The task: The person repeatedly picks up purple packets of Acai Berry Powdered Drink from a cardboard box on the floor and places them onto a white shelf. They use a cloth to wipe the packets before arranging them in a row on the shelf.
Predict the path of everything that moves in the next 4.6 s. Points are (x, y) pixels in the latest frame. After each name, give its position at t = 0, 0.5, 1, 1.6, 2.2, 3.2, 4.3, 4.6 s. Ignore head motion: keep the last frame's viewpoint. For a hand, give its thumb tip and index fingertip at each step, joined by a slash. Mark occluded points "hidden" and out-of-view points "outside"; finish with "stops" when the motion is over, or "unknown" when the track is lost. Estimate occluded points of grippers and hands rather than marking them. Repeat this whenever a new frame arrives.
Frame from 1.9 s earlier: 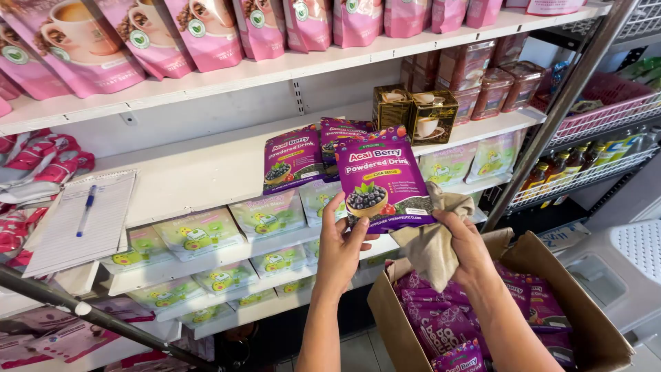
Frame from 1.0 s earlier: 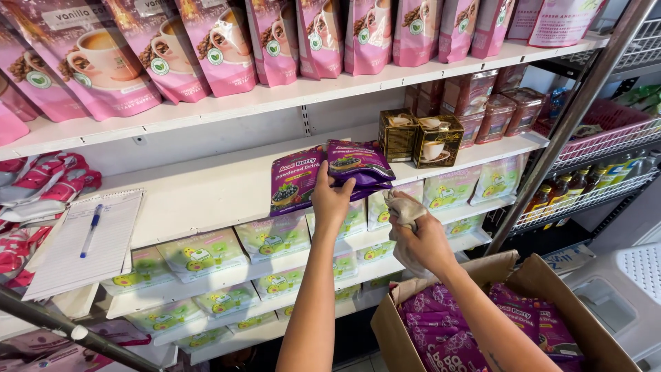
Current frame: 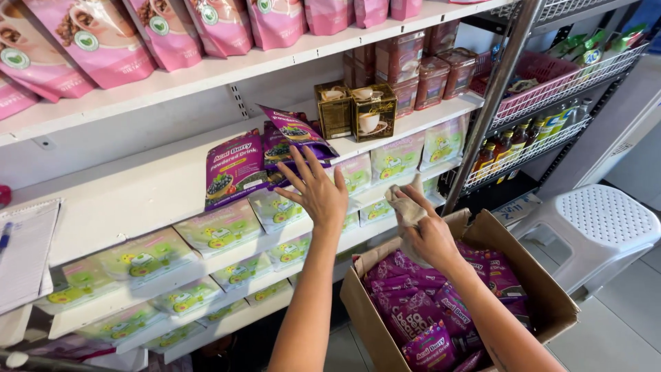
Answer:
beige cleaning cloth: (408, 211) (364, 194) (455, 208) (541, 267) (520, 268) (513, 302) (410, 219) (434, 214)
purple Acai Berry drink packet: (474, 271) (474, 271) (474, 271) (474, 271) (471, 267) (475, 272) (398, 250) (383, 249)
left hand: (338, 168)/(303, 148) (336, 192)/(303, 164) (405, 224)/(386, 188) (465, 250)/(449, 217) (469, 271)/(452, 254) (479, 279)/(464, 277) (375, 229)/(416, 235) (347, 232)/(386, 241)
right hand: (405, 224)/(402, 207) (370, 217)/(356, 190) (449, 221)/(442, 201) (542, 269)/(547, 249) (521, 268)/(522, 255) (518, 291)/(512, 294) (410, 246)/(413, 222) (428, 222)/(435, 213)

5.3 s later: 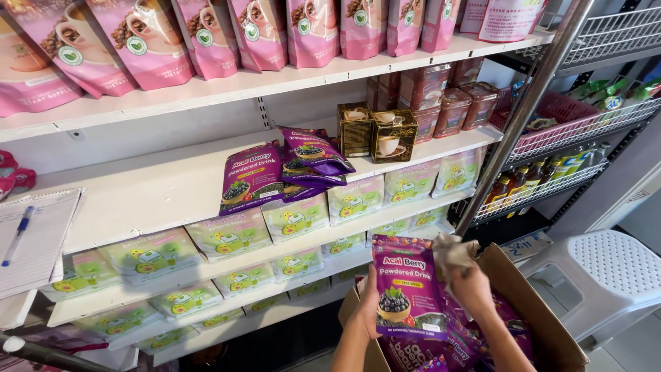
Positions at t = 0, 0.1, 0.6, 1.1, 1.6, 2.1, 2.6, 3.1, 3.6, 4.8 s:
beige cleaning cloth: (453, 255) (459, 250) (413, 270) (434, 304) (416, 270) (460, 269) (473, 282) (438, 254) (408, 268) (448, 259)
purple Acai Berry drink packet: (407, 287) (406, 283) (422, 264) (400, 263) (433, 265) (420, 279) (430, 279) (413, 292) (410, 307) (414, 284)
left hand: (372, 262)/(411, 277) (372, 260)/(412, 275) (379, 262)/(412, 262) (373, 246)/(404, 252) (399, 265)/(423, 270) (390, 258)/(422, 269) (405, 266)/(393, 258) (394, 275)/(411, 276) (394, 283)/(420, 278) (386, 267)/(413, 271)
right hand: (448, 265)/(454, 256) (453, 256)/(458, 253) (398, 304)/(398, 265) (455, 344)/(435, 309) (418, 290)/(425, 262) (453, 267)/(452, 282) (456, 289)/(457, 284) (434, 267)/(434, 257) (400, 302)/(412, 286) (446, 259)/(451, 266)

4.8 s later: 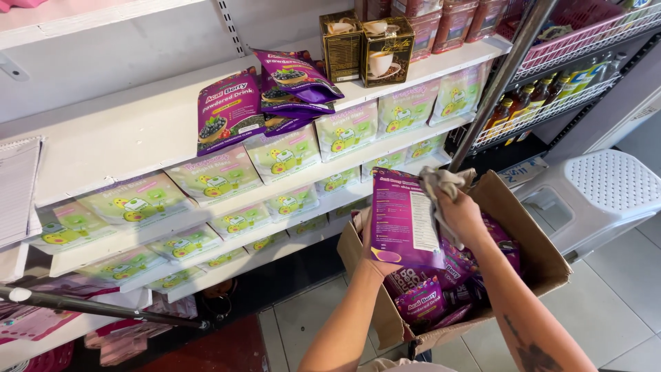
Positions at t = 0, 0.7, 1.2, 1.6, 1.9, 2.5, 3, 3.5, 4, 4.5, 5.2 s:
beige cleaning cloth: (442, 191) (412, 194) (444, 225) (467, 231) (468, 230) (424, 198) (479, 184) (422, 199) (435, 235) (425, 197) (461, 248)
purple Acai Berry drink packet: (405, 219) (405, 210) (400, 200) (435, 203) (426, 202) (423, 198) (422, 216) (434, 206) (401, 187) (440, 196) (425, 201)
left hand: (376, 204)/(404, 206) (379, 200)/(417, 194) (387, 186)/(409, 191) (413, 185)/(401, 182) (401, 198)/(419, 202) (392, 202)/(415, 205) (392, 202)/(421, 210) (400, 206)/(426, 209) (379, 184)/(402, 191) (404, 201)/(428, 205) (399, 190)/(424, 198)
right hand: (440, 192)/(444, 198) (398, 225)/(403, 187) (465, 198)/(440, 205) (452, 214)/(444, 212) (453, 217)/(447, 215) (403, 232)/(416, 221) (475, 184)/(480, 179) (411, 230)/(412, 196) (450, 280)/(432, 242) (424, 237)/(420, 206) (453, 223)/(440, 227)

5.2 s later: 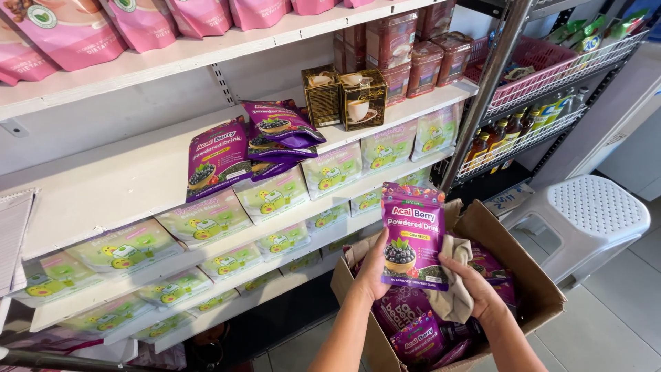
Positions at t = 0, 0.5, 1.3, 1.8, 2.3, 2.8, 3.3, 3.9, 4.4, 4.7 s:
beige cleaning cloth: (452, 281) (438, 251) (393, 244) (438, 218) (392, 238) (456, 230) (406, 234) (417, 275) (419, 272) (356, 244)
purple Acai Berry drink packet: (413, 236) (399, 221) (406, 237) (396, 249) (409, 239) (398, 251) (404, 262) (391, 241) (381, 212) (287, 171)
left hand: (387, 227)/(412, 233) (393, 233)/(386, 224) (372, 249)/(395, 235) (376, 240)/(400, 238) (375, 247)/(395, 233) (375, 242)/(405, 241) (382, 243)/(414, 240) (387, 233)/(375, 240) (352, 241)/(343, 220) (246, 217)/(238, 200)
right hand: (442, 256)/(430, 261) (425, 257)/(431, 257) (373, 287)/(366, 243) (433, 226)/(439, 223) (384, 274)/(376, 236) (448, 232)/(456, 234) (397, 265)/(390, 227) (405, 258)/(404, 257) (407, 241)/(402, 232) (347, 235)/(347, 220)

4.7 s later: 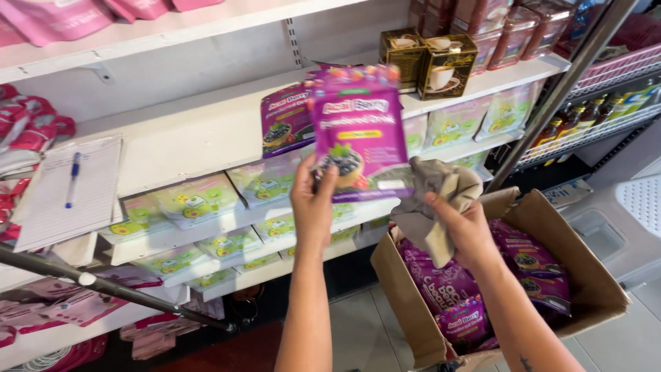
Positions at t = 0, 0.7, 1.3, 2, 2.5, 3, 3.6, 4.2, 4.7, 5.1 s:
beige cleaning cloth: (438, 207) (316, 143) (333, 125) (523, 152) (609, 215) (591, 244) (601, 251) (481, 176) (415, 216) (463, 182)
purple Acai Berry drink packet: (358, 133) (285, 107) (283, 100) (264, 99) stops
purple Acai Berry drink packet: (519, 251) (519, 251) (519, 251) (519, 251) (519, 251) (515, 250) (511, 239) (469, 219) (415, 194) (414, 197)
left hand: (333, 169)/(324, 152) (257, 116)/(254, 113) (287, 112)/(269, 99) (437, 162)/(429, 133) (518, 206)/(512, 182) (504, 254)/(489, 250) (498, 242)/(497, 248) (443, 199)/(472, 201) (386, 190)/(405, 190) (381, 183)/(414, 185)
right hand: (431, 197)/(429, 183) (316, 180)/(314, 147) (326, 156)/(335, 135) (496, 167)/(508, 157) (583, 222)/(593, 221) (575, 251)/(584, 248) (586, 248)/(586, 251) (458, 197)/(469, 181) (417, 249)/(408, 219) (459, 211)/(459, 195)

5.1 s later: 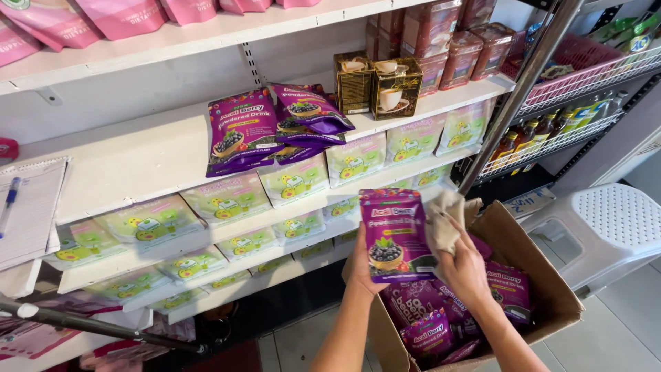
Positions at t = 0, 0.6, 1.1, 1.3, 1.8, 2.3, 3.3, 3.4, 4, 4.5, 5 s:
beige cleaning cloth: (445, 220) (447, 213) (423, 239) (435, 229) (457, 222) (454, 215) (465, 212) (476, 216) (426, 229) (453, 207) (437, 226)
purple Acai Berry drink packet: (397, 236) (421, 245) (426, 250) (429, 260) (421, 241) (437, 249) (433, 241) (429, 236) (423, 228) (427, 239) (417, 230)
left hand: (364, 222)/(396, 223) (386, 229)/(421, 233) (388, 245)/(416, 245) (400, 238)/(432, 243) (386, 227)/(420, 228) (409, 237)/(434, 247) (402, 225)/(435, 231) (396, 220)/(429, 224) (383, 233)/(416, 233) (387, 222)/(430, 230) (384, 218)/(420, 221)
right hand: (442, 250)/(441, 232) (444, 228)/(450, 214) (406, 265)/(410, 243) (422, 258)/(422, 226) (452, 238)/(460, 216) (442, 232)/(448, 204) (462, 226)/(468, 204) (478, 230)/(483, 216) (406, 259)/(400, 223) (447, 226)/(449, 202) (439, 247)/(442, 221)

